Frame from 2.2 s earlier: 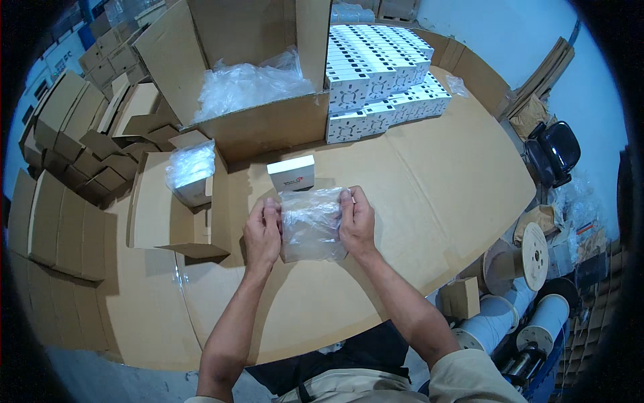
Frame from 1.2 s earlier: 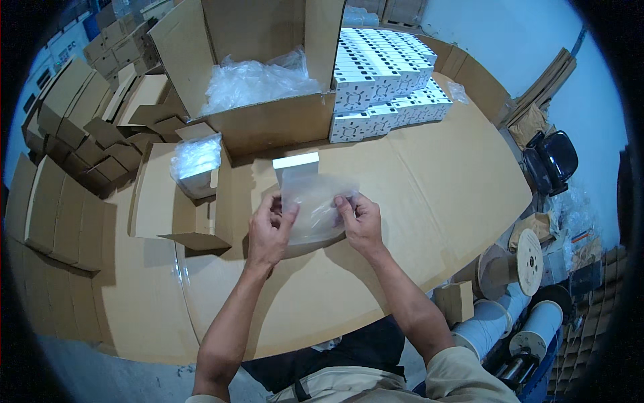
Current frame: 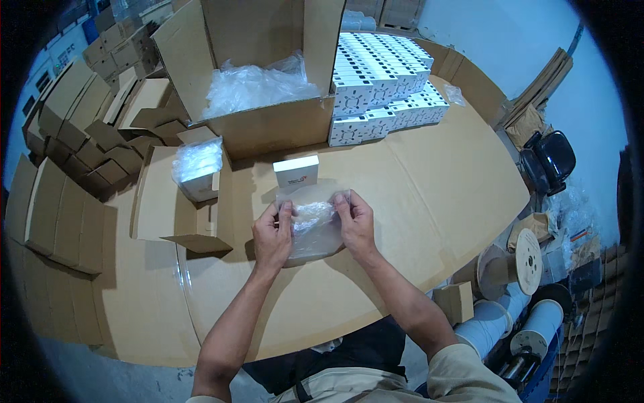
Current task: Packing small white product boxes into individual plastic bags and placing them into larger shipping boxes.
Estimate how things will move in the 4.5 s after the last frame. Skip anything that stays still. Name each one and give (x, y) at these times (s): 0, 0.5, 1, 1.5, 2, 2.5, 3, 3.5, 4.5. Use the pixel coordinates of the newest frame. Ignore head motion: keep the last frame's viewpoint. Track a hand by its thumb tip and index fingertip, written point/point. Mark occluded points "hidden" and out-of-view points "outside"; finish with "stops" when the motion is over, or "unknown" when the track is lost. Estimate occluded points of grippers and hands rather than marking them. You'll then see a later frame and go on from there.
small white box with red logo: (297, 171) (297, 171) (297, 171) (297, 171) (297, 171) (297, 173) (304, 164) (318, 144) (308, 173)
clear plastic bag: (314, 223) (313, 221) (297, 216) (309, 224) (310, 216) (301, 210) (300, 211) stops
left hand: (287, 202)/(293, 214) (282, 200)/(291, 212) (313, 220)/(293, 202) (317, 229)/(299, 207) (318, 233)/(303, 212) (309, 227)/(291, 205) stops
right hand: (337, 195)/(331, 204) (330, 199)/(333, 181) (299, 198)/(299, 189) (298, 211)/(300, 205) (324, 182)/(318, 188) (319, 175)/(312, 156) (321, 168)/(321, 154) (344, 159)/(351, 149) (336, 170)/(344, 164)

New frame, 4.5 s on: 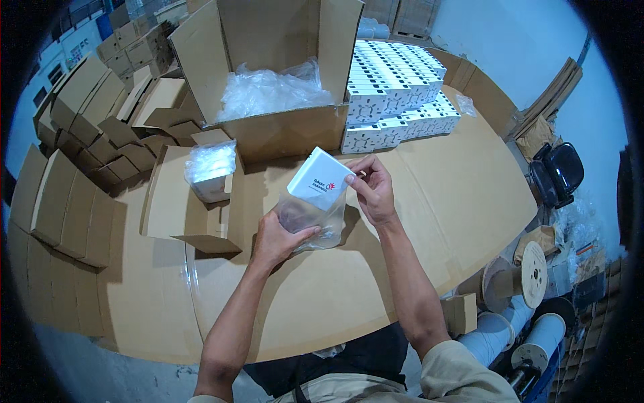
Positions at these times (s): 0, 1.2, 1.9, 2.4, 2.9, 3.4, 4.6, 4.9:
small white box with red logo: (320, 179) (300, 193) (308, 216) (306, 208) (309, 208) (308, 207) (314, 206) (309, 207)
clear plastic bag: (312, 221) (304, 220) (307, 211) (306, 204) (309, 205) (307, 203) (315, 204) (309, 205)
left hand: (318, 231)/(302, 211) (286, 198)/(291, 199) (278, 194)/(289, 194) (305, 205)/(294, 186) (299, 204)/(298, 200) (289, 196)/(282, 203) (308, 213)/(308, 200) (305, 211)/(297, 194)
right hand: (347, 178)/(356, 172) (317, 196)/(316, 194) (326, 184)/(316, 183) (317, 204)/(312, 182) (322, 203)/(316, 194) (320, 192)/(327, 190) (320, 208)/(316, 194) (321, 208)/(318, 194)

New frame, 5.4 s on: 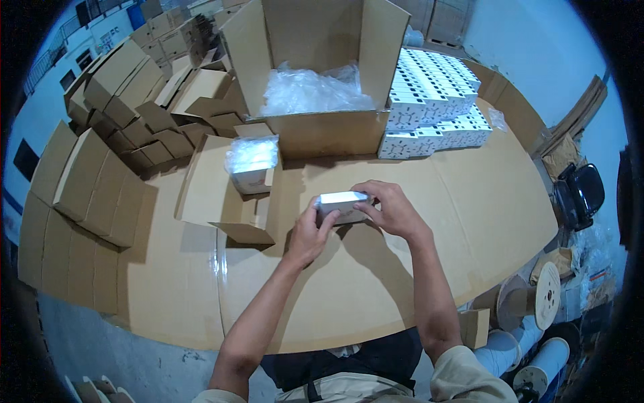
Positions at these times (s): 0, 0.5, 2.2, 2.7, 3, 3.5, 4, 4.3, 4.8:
small white box with red logo: (343, 208) (288, 154) (255, 181) stops
clear plastic bag: (342, 206) (284, 153) (254, 178) stops
small white box with red logo: hidden hidden hidden hidden hidden hidden (463, 101) (464, 112) (463, 132)
left hand: (339, 218)/(329, 200) (323, 294)/(304, 260) (320, 291)/(305, 261) (320, 287)/(307, 259) (335, 247)/(329, 219) (339, 202)/(335, 178) stops
right hand: (361, 206)/(356, 193) (317, 163)/(314, 149) (276, 176)/(262, 168) (275, 180)/(267, 155) (366, 197)/(360, 177) (470, 130)/(467, 120) (470, 110)/(469, 95) (475, 114)/(474, 102) (474, 140)/(475, 127)

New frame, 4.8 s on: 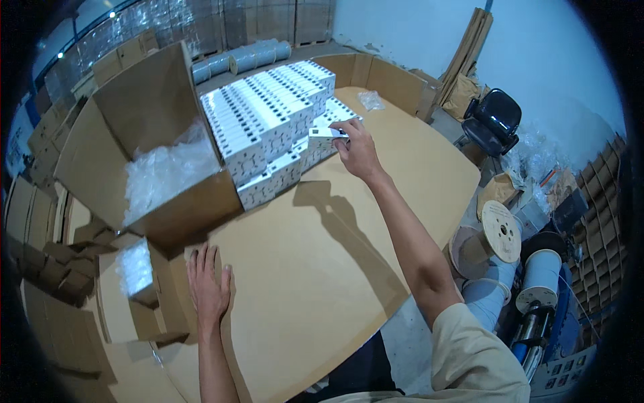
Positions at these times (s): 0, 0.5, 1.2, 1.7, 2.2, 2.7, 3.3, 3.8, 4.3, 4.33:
small white box with red logo: (326, 139) (236, 248) (200, 266) (209, 258) (212, 262) (206, 267) stops
clear plastic bag: hidden hidden hidden hidden hidden hidden hidden (131, 184) (126, 188) (132, 198)
left hand: (227, 270)/(214, 250) (225, 281)/(207, 264) (199, 270)/(199, 262) (212, 275)/(201, 261) (212, 278)/(202, 263) (179, 250)/(172, 242) (154, 214)/(140, 211) (118, 153)/(118, 153) (85, 162)/(95, 163) (89, 173)/(100, 173)
right hand: (339, 144)/(334, 130) (260, 237)/(250, 225) (232, 262)/(226, 255) (239, 257)/(243, 247) (245, 259)/(245, 245) (266, 239)/(259, 230) (268, 240)/(261, 235) stops

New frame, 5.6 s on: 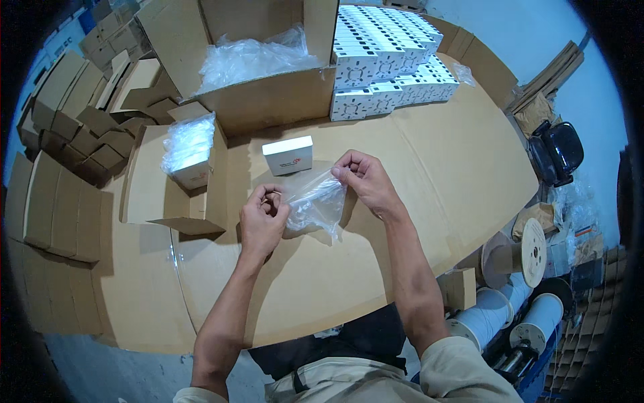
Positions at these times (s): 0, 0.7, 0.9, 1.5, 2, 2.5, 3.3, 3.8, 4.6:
clear plastic bag: (316, 204) (316, 180) (314, 177) (294, 192) (280, 196) (289, 199) (287, 211) (306, 202) (306, 209)
left hand: (288, 200)/(280, 191) (301, 206)/(293, 191) (293, 212)/(291, 192) (265, 186)/(275, 188) (244, 179)/(255, 185) (250, 181)/(262, 188) (251, 180)/(258, 185) (303, 203)/(287, 187) (307, 208)/(291, 190)
right hand: (333, 171)/(335, 174) (324, 181)/(318, 176) (328, 171)/(321, 165) (303, 212)/(303, 202) (316, 230)/(317, 226) (319, 222)/(328, 224) (314, 172)/(309, 177) (339, 156)/(335, 155) (312, 189)/(311, 176)

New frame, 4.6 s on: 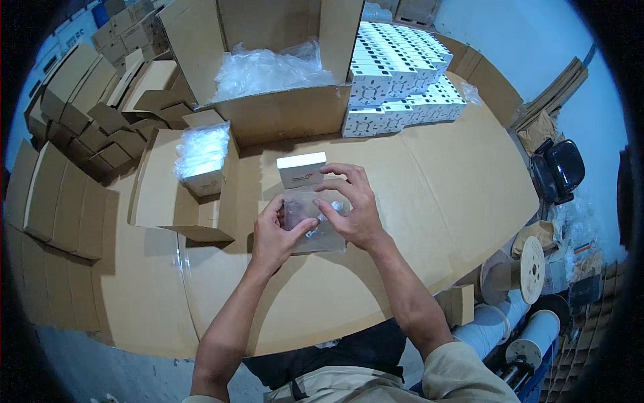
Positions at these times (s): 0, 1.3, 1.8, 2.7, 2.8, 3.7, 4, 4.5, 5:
small white box with red logo: (302, 170) (302, 170) (302, 170) (315, 149) (324, 140) (315, 170) (311, 182) (309, 195) (294, 188)
clear plastic bag: (315, 222) (310, 217) (309, 212) (307, 206) (307, 205) (311, 212) (312, 215) (312, 226) (303, 220)
left hand: (316, 221)/(300, 202) (321, 234)/(302, 204) (318, 231)/(297, 202) (316, 228)/(295, 200) (317, 228)/(296, 201) (313, 227)/(295, 202) (315, 227)/(298, 202) (315, 218)/(302, 202) (290, 195)/(285, 186)
right hand: (322, 203)/(321, 190) (313, 194)/(314, 188) (331, 179)/(325, 162) (335, 159)/(342, 144) (344, 155)/(352, 143) (341, 165)/(348, 155) (334, 171)/(339, 161) (328, 174)/(331, 169) (318, 191)/(314, 188)

